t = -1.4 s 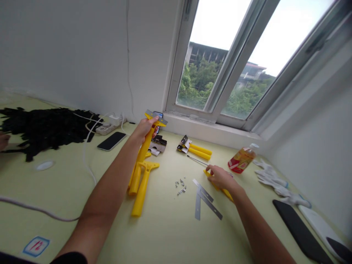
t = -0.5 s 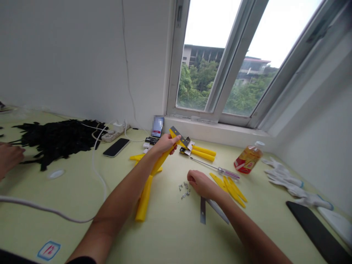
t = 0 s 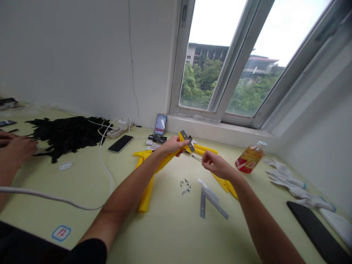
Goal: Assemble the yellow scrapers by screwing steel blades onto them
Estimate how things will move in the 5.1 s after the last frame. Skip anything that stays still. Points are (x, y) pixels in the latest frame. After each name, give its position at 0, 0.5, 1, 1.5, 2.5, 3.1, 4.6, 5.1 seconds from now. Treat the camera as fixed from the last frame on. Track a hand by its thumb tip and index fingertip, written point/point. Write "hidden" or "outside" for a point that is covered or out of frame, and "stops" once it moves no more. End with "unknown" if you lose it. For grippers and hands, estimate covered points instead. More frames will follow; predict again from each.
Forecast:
yellow scraper handle with steel blade: (172, 153) (171, 153) (168, 151) (168, 152) (171, 145) (164, 140) (187, 170) (187, 171)
left hand: (190, 143)/(186, 148) (188, 141)/(185, 147) (186, 138)/(182, 143) (186, 139)/(181, 144) (181, 128)/(178, 134) (172, 123)/(170, 128) (207, 161)/(201, 167) (208, 162)/(199, 167)
right hand: (204, 165)/(205, 164) (192, 178)/(191, 177) (191, 181)/(188, 182) (189, 181)/(188, 183) (205, 176)/(207, 180) (221, 180)/(218, 176) (230, 158)/(224, 148) (222, 159)/(220, 159)

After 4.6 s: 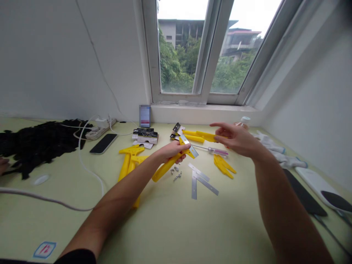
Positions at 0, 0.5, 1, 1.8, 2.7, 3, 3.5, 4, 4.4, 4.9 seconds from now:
yellow scraper handle with steel blade: (174, 158) (175, 159) (175, 159) (177, 159) (177, 156) (176, 155) (177, 154) (156, 139) (154, 140) (155, 142)
yellow plastic clamp plate: (206, 136) (202, 136) (199, 137) (189, 146) (189, 144) (190, 143) (191, 143) (165, 123) (164, 123) (166, 126)
left hand: (193, 145)/(188, 151) (194, 146)/(187, 152) (193, 147)/(188, 152) (190, 145)/(188, 153) (193, 143)/(188, 149) (195, 144)/(190, 148) (197, 142)/(190, 150) (173, 122)/(167, 130) (169, 121)/(166, 130) (172, 125)/(169, 132)
right hand: (214, 138)/(209, 128) (207, 140)/(206, 141) (204, 141)/(202, 141) (193, 146)/(189, 144) (193, 142)/(191, 140) (194, 142)/(191, 143) (196, 140)/(194, 143) (188, 154)/(184, 155) (177, 166)/(176, 168) (173, 165)/(175, 168)

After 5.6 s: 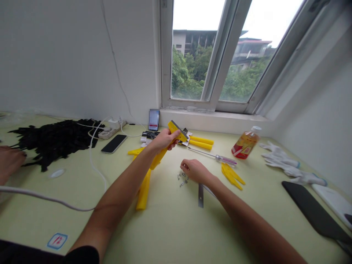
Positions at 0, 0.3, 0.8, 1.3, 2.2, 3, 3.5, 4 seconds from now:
yellow scraper handle with steel blade: (165, 146) (165, 147) (165, 147) (166, 148) (177, 155) (166, 145) (167, 149) (168, 149)
yellow plastic clamp plate: (177, 132) (177, 133) (177, 132) (179, 134) (191, 142) (177, 131) (179, 134) (181, 137)
left hand: (183, 131)/(179, 138) (183, 131)/(179, 138) (182, 131)/(179, 139) (184, 133)/(180, 140) (198, 145)/(190, 153) (182, 132)/(178, 139) (184, 135)/(180, 141) (186, 139)/(182, 145)
right hand: (183, 167)/(182, 169) (181, 168)/(181, 171) (182, 169)/(181, 172) (187, 160)/(185, 163) (202, 147)/(200, 146) (181, 169)/(178, 171) (188, 169)/(186, 171) (193, 157)/(191, 158)

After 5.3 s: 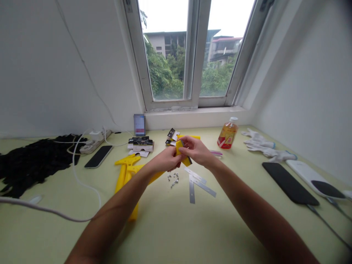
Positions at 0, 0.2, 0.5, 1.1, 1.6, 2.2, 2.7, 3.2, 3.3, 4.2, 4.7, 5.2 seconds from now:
yellow scraper handle with steel blade: (171, 161) (172, 162) (171, 162) (173, 155) (155, 139) (153, 147) (168, 152) (170, 153) (170, 152) (172, 147) stops
yellow plastic clamp plate: (183, 153) (184, 154) (184, 155) (185, 150) (167, 133) (164, 130) (175, 135) (177, 137) (178, 137) (184, 143) stops
left hand: (189, 154)/(181, 165) (189, 155)/(180, 164) (189, 157)/(184, 163) (180, 157)/(186, 144) (165, 140)/(165, 128) (166, 136)/(166, 138) (177, 143)/(180, 148) (177, 145)/(181, 150) (178, 146)/(181, 150) (177, 150)/(182, 134) stops
right hand: (178, 150)/(177, 143) (180, 151)/(177, 146) (181, 151)/(182, 150) (184, 145)/(184, 144) (176, 162)/(173, 164) (172, 169)/(170, 171) (186, 137)/(184, 137) (188, 138)/(193, 127) (187, 138)/(190, 127) (188, 141)/(192, 150) (186, 144)/(191, 151) (186, 144)/(193, 150)

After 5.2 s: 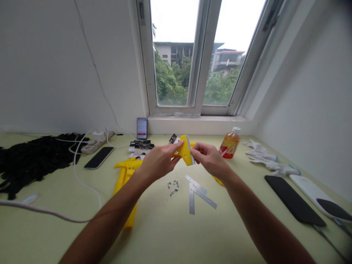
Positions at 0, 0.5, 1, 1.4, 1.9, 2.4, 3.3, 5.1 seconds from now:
yellow scraper handle with steel blade: (175, 153) (171, 151) (159, 152) (157, 148) (158, 149) (157, 150) (158, 150) (154, 149)
yellow plastic clamp plate: (186, 150) (183, 148) (171, 139) (164, 132) (164, 132) (163, 132) (164, 132) (156, 130)
purple-handled screwdriver: (223, 162) (223, 162) (205, 156) (215, 140) (212, 141) (212, 142) (214, 142) (203, 135)
small metal screw: hidden hidden hidden (174, 131) (174, 135) (174, 135) (175, 135) (164, 131)
left hand: (178, 157)/(184, 142) (175, 154)/(180, 139) (175, 145)/(174, 138) (168, 137)/(165, 141) (168, 137)/(166, 142) (167, 136)/(165, 141) (167, 137)/(166, 142) (164, 133)/(160, 138)
right hand: (189, 150)/(195, 157) (195, 145)/(195, 154) (209, 159)/(209, 158) (223, 145)/(220, 142) (220, 146)/(217, 142) (220, 146)/(218, 142) (223, 147)/(220, 143) (218, 139)/(220, 129)

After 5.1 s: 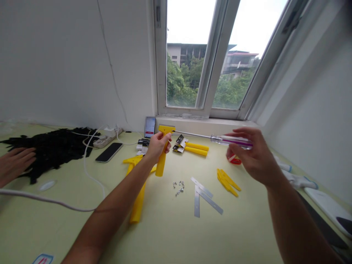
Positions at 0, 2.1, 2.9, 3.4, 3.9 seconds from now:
purple-handled screwdriver: (215, 138) (225, 136) (225, 136) (217, 133) (214, 135)
right hand: (230, 143)/(233, 133) (244, 136)/(248, 134) (247, 135)/(251, 130) (237, 135)/(240, 128) (230, 139)/(235, 128)

